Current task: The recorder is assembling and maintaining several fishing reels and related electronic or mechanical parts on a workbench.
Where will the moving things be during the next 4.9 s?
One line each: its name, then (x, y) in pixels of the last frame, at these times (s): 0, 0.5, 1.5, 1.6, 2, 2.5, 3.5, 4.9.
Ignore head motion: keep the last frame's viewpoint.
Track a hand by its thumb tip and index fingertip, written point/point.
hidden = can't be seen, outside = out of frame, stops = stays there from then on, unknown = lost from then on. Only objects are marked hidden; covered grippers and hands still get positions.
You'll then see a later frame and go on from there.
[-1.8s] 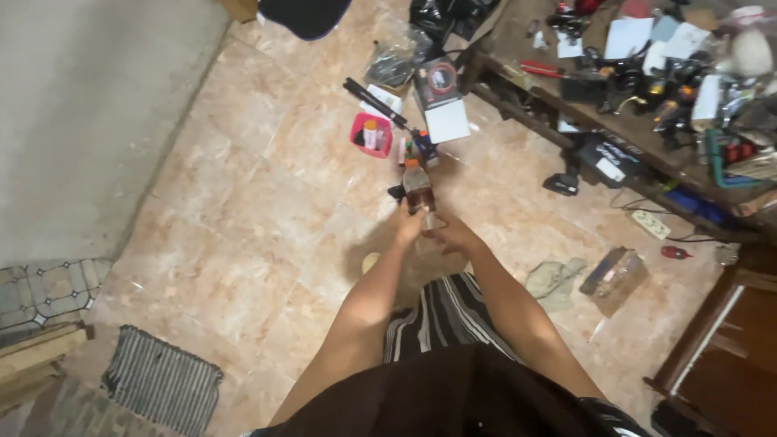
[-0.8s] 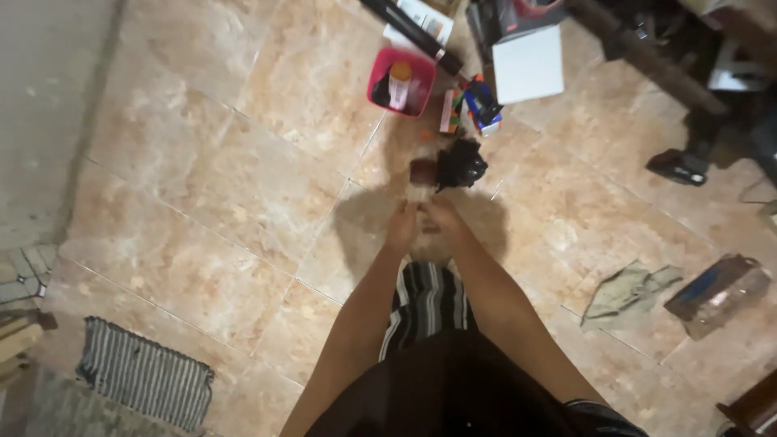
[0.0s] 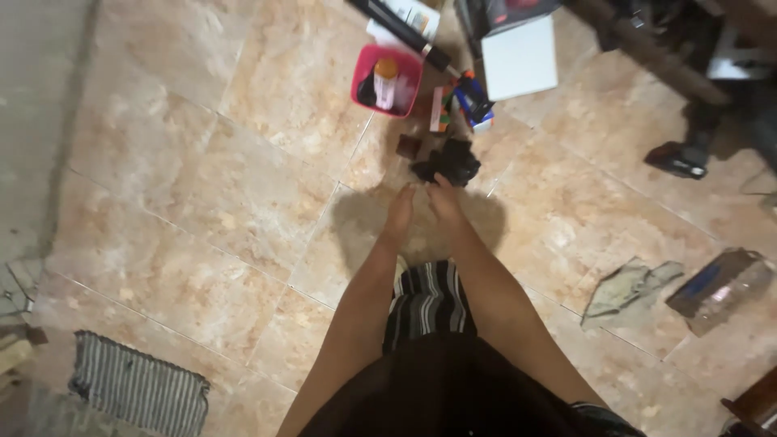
left hand: (412, 188)/(412, 180) (473, 229)/(474, 216) outside outside outside outside outside outside
right hand: (426, 183)/(433, 173) (536, 247)/(534, 225) outside outside outside outside outside outside

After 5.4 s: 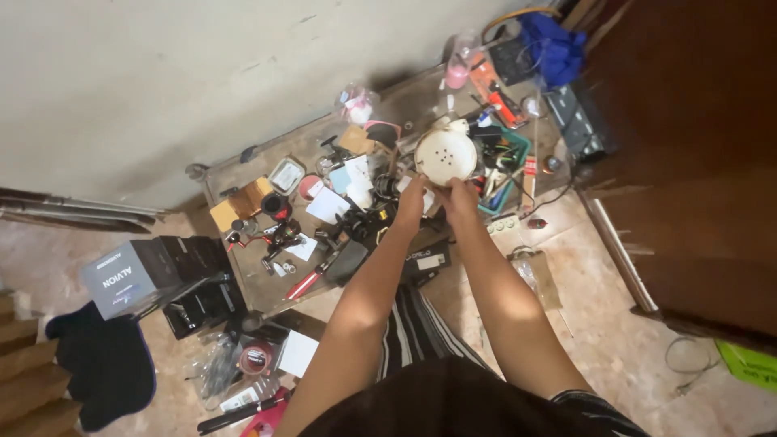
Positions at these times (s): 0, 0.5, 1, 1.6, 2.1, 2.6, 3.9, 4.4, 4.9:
white round lamp shade with holes: (446, 157) (469, 210) (500, 280) (578, 338) (625, 350) (602, 323) (585, 294) stops
left hand: (421, 177)/(428, 173) (443, 237)/(453, 241) (471, 294)/(478, 291) (553, 341)/(551, 346) (587, 350)/(588, 347) (578, 331)/(586, 325) (595, 336)/(600, 333) (595, 348)/(594, 333) (536, 355)/(540, 338)
right hand: (450, 181)/(448, 171) (469, 243)/(475, 232) (500, 306)/(502, 299) (582, 365)/(580, 353) (628, 369)/(626, 359) (600, 338)/(607, 343) (618, 365)/(617, 362) (647, 344)/(638, 334) (597, 333)/(586, 320)

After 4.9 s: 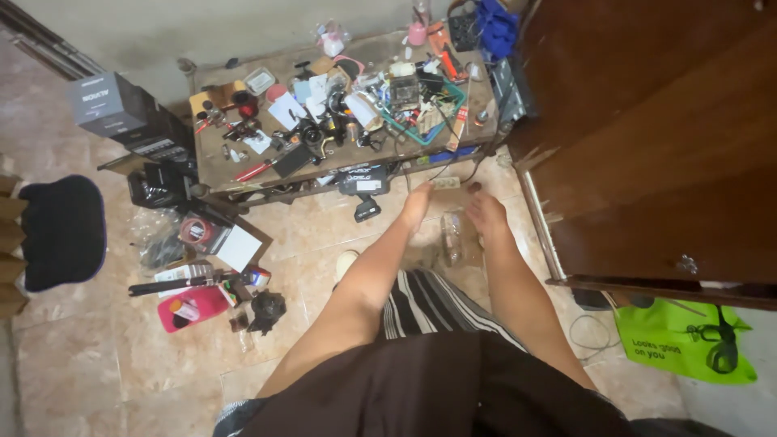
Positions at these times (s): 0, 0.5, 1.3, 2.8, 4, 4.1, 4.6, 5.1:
white jointed lamp arm with bulb and cord: (404, 69) (404, 69) (404, 69) (404, 69) (412, 88) (412, 84) (419, 78) (448, 80)
left hand: (429, 183)/(437, 181) (386, 157)/(390, 155) (390, 111)/(395, 118) (412, 102)/(413, 108) (400, 106)/(399, 111) (399, 105)/(397, 110) (404, 101)/(403, 105) (412, 105)/(412, 109)
right hand: (478, 192)/(476, 192) (432, 165)/(429, 167) (423, 127)/(425, 129) (452, 86)/(461, 82) (408, 104)/(422, 90) (411, 97)/(423, 82) (430, 91)/(431, 74) (444, 95)/(454, 76)

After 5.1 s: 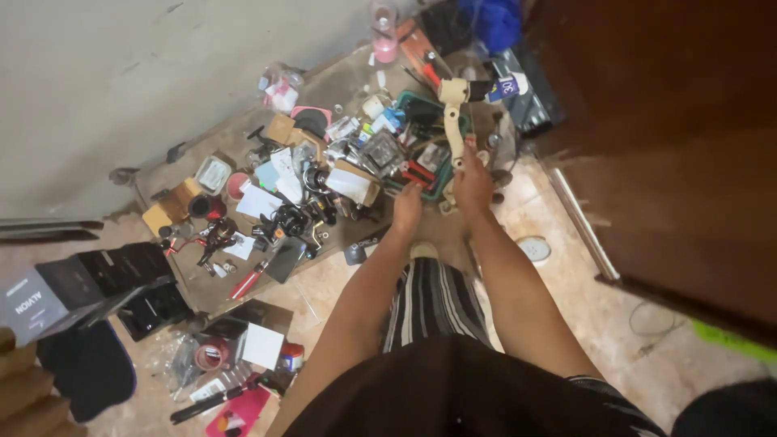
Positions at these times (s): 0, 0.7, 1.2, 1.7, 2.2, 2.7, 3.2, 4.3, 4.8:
white jointed lamp arm with bulb and cord: (453, 125) (547, 220) (599, 274) (569, 280) (522, 271) (526, 267) (534, 266) hidden (505, 230)
dark square plastic tray: (382, 152) (382, 152) (382, 152) (382, 152) (382, 152) (382, 152) (382, 152) (382, 152) (382, 132)
left hand: (417, 185)/(417, 181) (451, 240)/(452, 231) (494, 278)/(491, 275) (502, 293)/(503, 288) (485, 288)/(486, 284) (478, 283)/(478, 276) (480, 278)/(480, 274) (414, 154)/(414, 149) (387, 133)/(379, 129)
right hand: (459, 171)/(465, 142) (534, 272)/(554, 251) (591, 325)/(612, 308) (574, 326)/(589, 309) (532, 304)/(539, 290) (534, 294)/(542, 287) (538, 302)/(548, 280) (439, 151)/(442, 137) (400, 135)/(404, 128)

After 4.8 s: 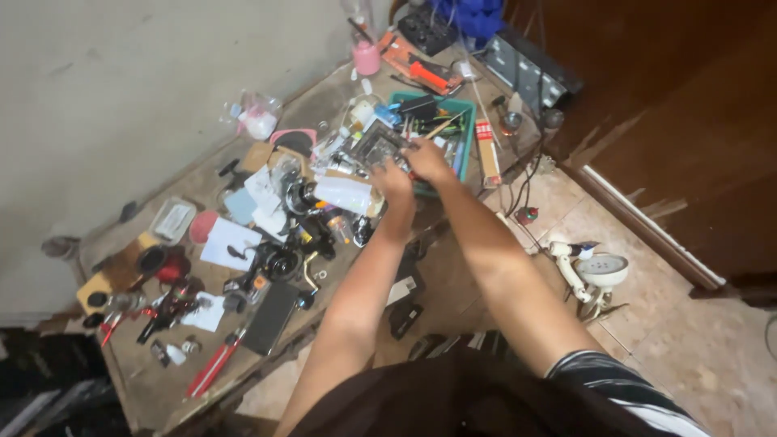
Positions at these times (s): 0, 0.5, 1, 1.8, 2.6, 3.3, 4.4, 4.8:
dark square plastic tray: (380, 147) (356, 139) (434, 101) (670, 232) (727, 336) (695, 351) hidden hidden
small cardboard box with white label: (346, 194) (346, 194) (346, 194) (346, 194) (346, 194) (346, 194) (346, 194) (368, 220)
left hand: (388, 157)/(379, 162) (363, 158)/(351, 161) (446, 143)/(418, 133) (662, 272)/(636, 254) (679, 300)/(659, 283) (577, 239)/(571, 230) (394, 247)/(389, 233) (369, 250)/(362, 238)
right hand: (403, 151)/(406, 146) (370, 139)/(373, 129) (455, 114)/(460, 101) (684, 252)/(685, 246) (712, 349)/(713, 361) (699, 324)/(692, 310) (420, 198)/(416, 188) (388, 233)/(377, 206)

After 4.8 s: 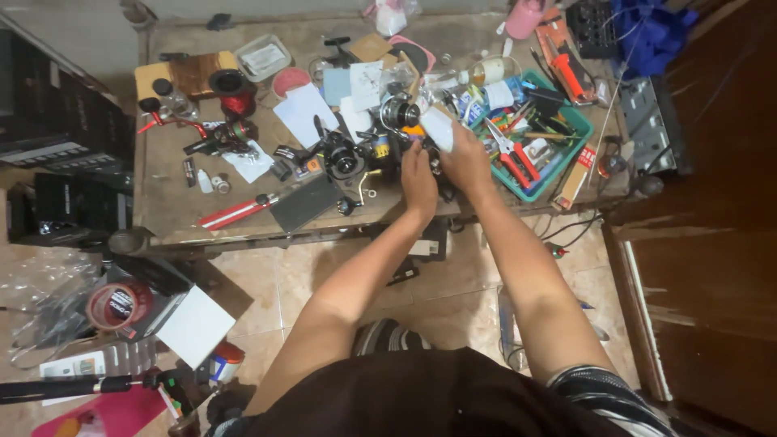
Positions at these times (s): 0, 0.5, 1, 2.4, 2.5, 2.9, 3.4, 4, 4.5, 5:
small cardboard box with white label: (438, 126) (458, 117) (493, 133) (575, 253) (583, 270) (615, 333) (612, 357) (619, 361) stops
teal plastic basket of tools: (528, 134) (528, 134) (528, 134) (528, 134) (528, 134) (528, 134) (528, 134) (528, 134) (528, 134) (519, 107)
left hand: (421, 153)/(419, 140) (441, 124)/(452, 126) (464, 121)/(477, 115) (541, 252)/(542, 239) (544, 265)/(544, 251) (571, 327)/(567, 321) (575, 336)/(570, 324) (533, 239)/(523, 223) (496, 167)/(485, 149) (474, 153)/(466, 135)
right hand: (445, 150)/(455, 119) (483, 117)/(476, 113) (529, 121)/(516, 124) (558, 261)/(564, 254) (565, 276)/(569, 269) (586, 332)/(584, 325) (591, 368)/(588, 369) (558, 266)/(568, 263) (521, 171)/(524, 164) (507, 148)/(520, 138)

